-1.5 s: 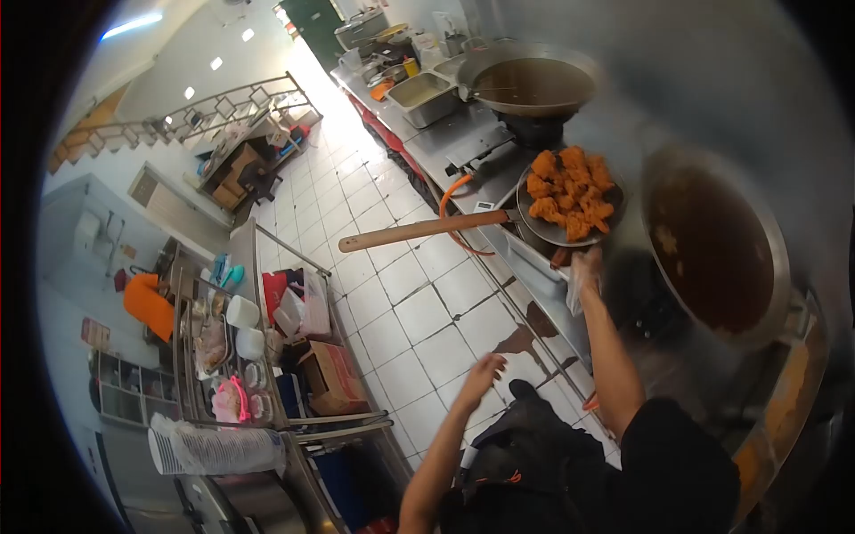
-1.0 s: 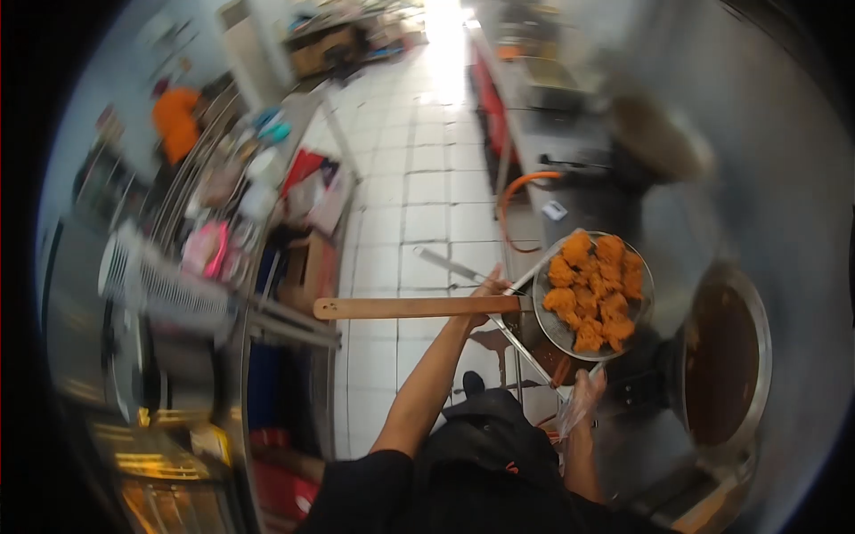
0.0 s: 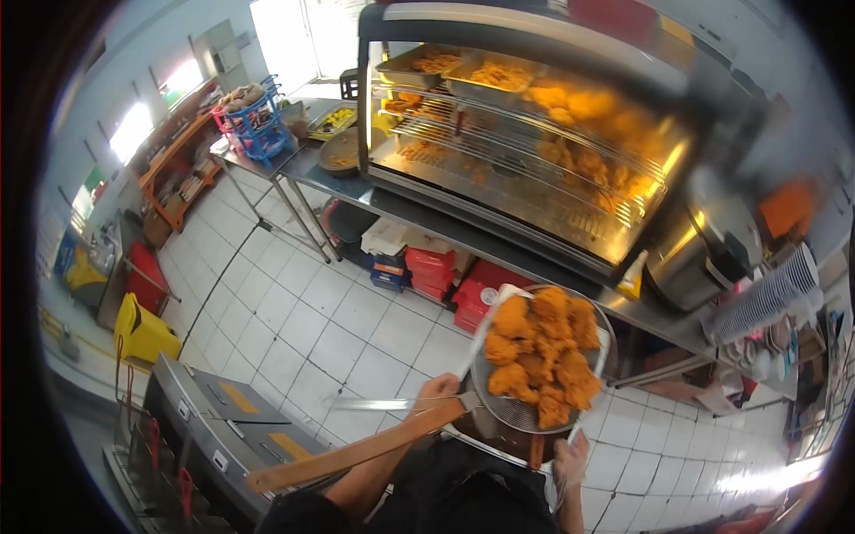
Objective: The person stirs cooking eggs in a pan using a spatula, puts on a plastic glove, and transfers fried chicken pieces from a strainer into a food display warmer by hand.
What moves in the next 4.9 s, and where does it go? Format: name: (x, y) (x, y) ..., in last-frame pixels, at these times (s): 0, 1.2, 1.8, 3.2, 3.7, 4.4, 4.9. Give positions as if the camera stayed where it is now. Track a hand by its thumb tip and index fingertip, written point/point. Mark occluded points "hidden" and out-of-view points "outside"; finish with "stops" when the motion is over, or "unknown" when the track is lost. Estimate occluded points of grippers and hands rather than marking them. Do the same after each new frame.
wire strainer with wooden handle: (541, 360) (320, 119) (325, 113) (333, 117) stops
rectangular steel pan: (524, 387) (322, 142) (325, 140) (329, 144) stops
long-handled metal utensil: (407, 405) (264, 168) (269, 159) (269, 156) stops
fried chicken piece: hidden (344, 125) hidden (342, 126) (377, 132) (415, 135) (413, 118)
left hand: (470, 375)/(468, 389) (292, 153)/(290, 159) (296, 145)/(292, 151) stops
right hand: (557, 444)/(557, 440) (347, 150)/(353, 152) (335, 114)/(347, 103) (338, 131)/(341, 125) (370, 135)/(387, 134) (423, 137)/(429, 136) (417, 128)/(431, 123)

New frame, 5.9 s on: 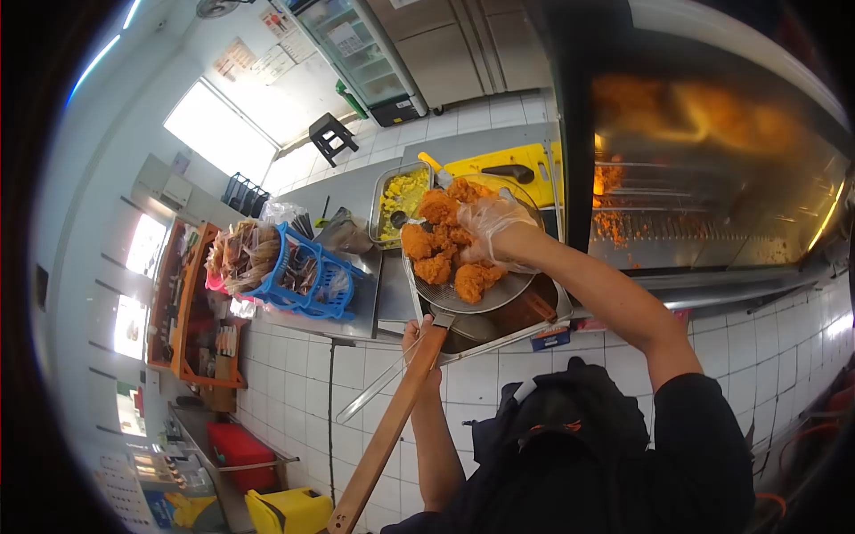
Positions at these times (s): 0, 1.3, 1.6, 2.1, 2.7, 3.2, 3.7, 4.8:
fried chicken piece: (470, 198) (658, 192) (656, 180) (656, 180) (656, 180) (656, 180) (656, 180) hidden
fried chicken piece: hidden (503, 225) (502, 225) (474, 207) (561, 257) (638, 213) (647, 208) (669, 185)
fried chicken piece: (437, 207) (494, 199) (488, 198) (454, 205) (472, 202) (496, 197) (498, 200) (480, 202)
right hand: (466, 245)/(471, 216) (678, 196)/(675, 189) (659, 219)/(663, 211) (482, 221)/(473, 208) (561, 276)/(571, 220) (662, 208)/(666, 205) (649, 217)/(663, 219) (670, 223)/(652, 205)

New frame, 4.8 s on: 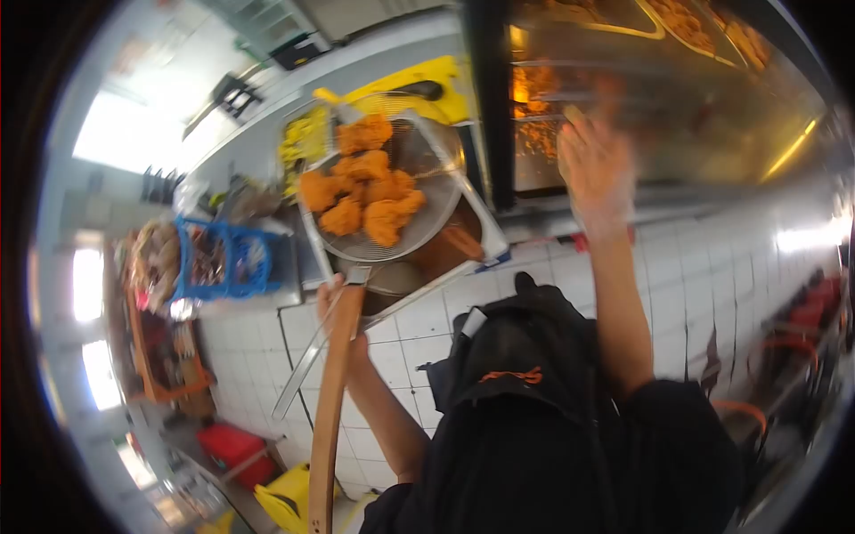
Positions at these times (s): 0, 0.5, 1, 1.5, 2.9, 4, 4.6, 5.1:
rectangular steel pan: (405, 224) (391, 224) (400, 225) (405, 217) (404, 218) (407, 231) (399, 216) (387, 215)
fried chicken piece: (363, 133) (350, 139) (499, 180) (569, 93) (570, 86) stops
fried chicken piece: (363, 167) (353, 173) (371, 164) (373, 163) (566, 174) (615, 91) (627, 90) (636, 90)
fried chicken piece: (318, 191) (308, 196) (324, 188) (324, 188) (327, 183) (358, 177) (327, 177) (308, 182)
fried chicken piece: (342, 218) (339, 220) (347, 219) (348, 218) (350, 215) (360, 211) (349, 212) (345, 221)
left hand: (334, 281)/(335, 291) (334, 281)/(336, 291) (338, 281)/(339, 295) (340, 282)/(339, 293) (336, 279)/(338, 292) (370, 297)/(357, 282) (334, 283)/(333, 281) (334, 278)/(336, 288)
right hand: (619, 134)/(592, 111) (379, 159)/(376, 151) (526, 198)/(551, 165) (572, 94)/(593, 90) (600, 193)/(588, 167) (632, 100)/(634, 99) (518, 186)/(537, 135) (317, 191)/(324, 184)

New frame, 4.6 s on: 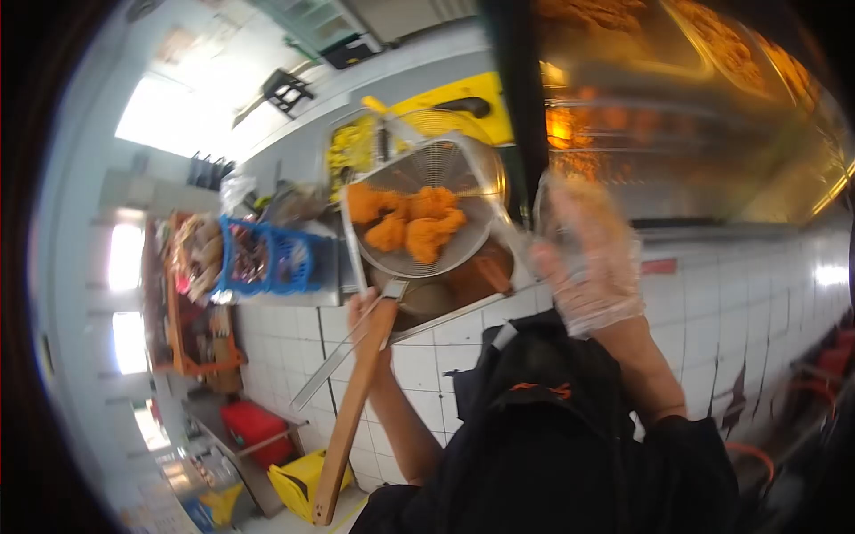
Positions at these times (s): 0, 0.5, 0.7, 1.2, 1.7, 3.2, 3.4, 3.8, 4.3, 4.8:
fried chicken piece: (365, 203) (346, 208) (344, 169) (718, 170) (706, 149) (723, 135) (723, 135) hidden hidden hidden
fried chicken piece: (430, 236) (421, 245) (427, 237) (423, 239) (416, 239) (457, 203) (490, 220) (716, 170) hidden hidden
left hand: (368, 299)/(367, 296) (367, 295)/(369, 304) (374, 301)/(371, 306) (367, 298)/(368, 305) (379, 310)/(372, 297) (388, 313)/(377, 298) (389, 314)/(375, 295) (384, 305)/(376, 294) (398, 308)/(385, 294) (389, 311)/(379, 295)
right hand: (538, 241)/(562, 189) (355, 213)/(363, 206) (360, 202)/(365, 189) (700, 170)/(721, 172) (702, 132)/(708, 125) (417, 242)/(419, 216) (500, 251)/(522, 212) (711, 175)/(718, 175) (693, 182)/(700, 170) (406, 228)/(405, 204)

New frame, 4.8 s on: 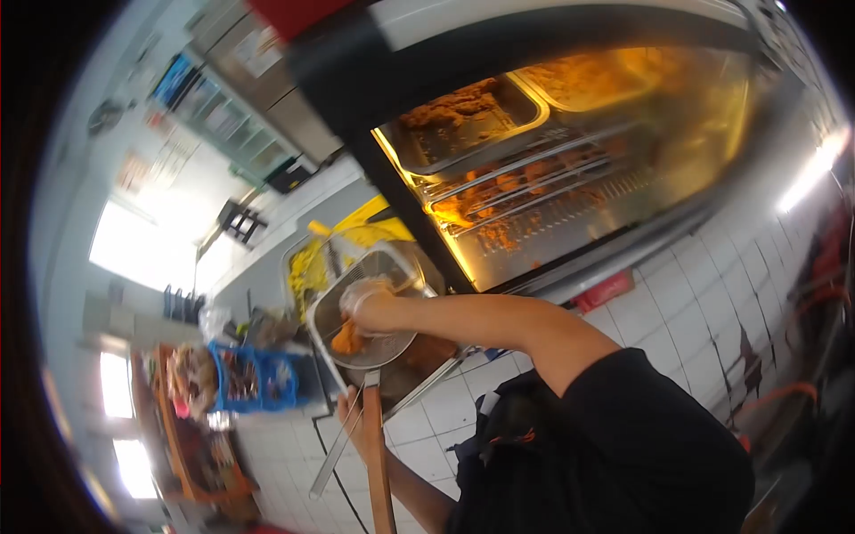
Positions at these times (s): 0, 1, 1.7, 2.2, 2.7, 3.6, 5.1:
wire strainer with wooden handle: (370, 311) (369, 298) (359, 300) (366, 299) (366, 297) (369, 293) (737, 379)
rectangular steel pan: (385, 331) (392, 327) (375, 333) (384, 331) (391, 328) (387, 327) (703, 412)
long-handled metal utensil: (343, 435) (344, 433) (344, 431) (350, 425) (350, 421) (342, 418) (631, 458)
sliding glass warmer door: (695, 127) (695, 127) (695, 127) (695, 127) (695, 127) (619, 160) (765, 219)
fried chicken piece: (370, 294) (588, 173) hidden hidden hidden hidden hidden
fried chicken piece: (347, 340) (365, 312) (335, 322) (435, 295) (575, 181) hidden hidden
left hand: (369, 400)/(357, 389) (350, 385)/(354, 393) (347, 386)/(351, 396) (349, 392)/(351, 392) (357, 402)/(351, 389) (347, 390)/(352, 385) (649, 443)/(657, 434)
right hand: (363, 329)/(358, 310) (591, 167)/(583, 164) (319, 337)/(337, 313) (453, 282)/(442, 253) (594, 163)/(583, 163) (562, 188)/(565, 178) (728, 458)/(724, 455)

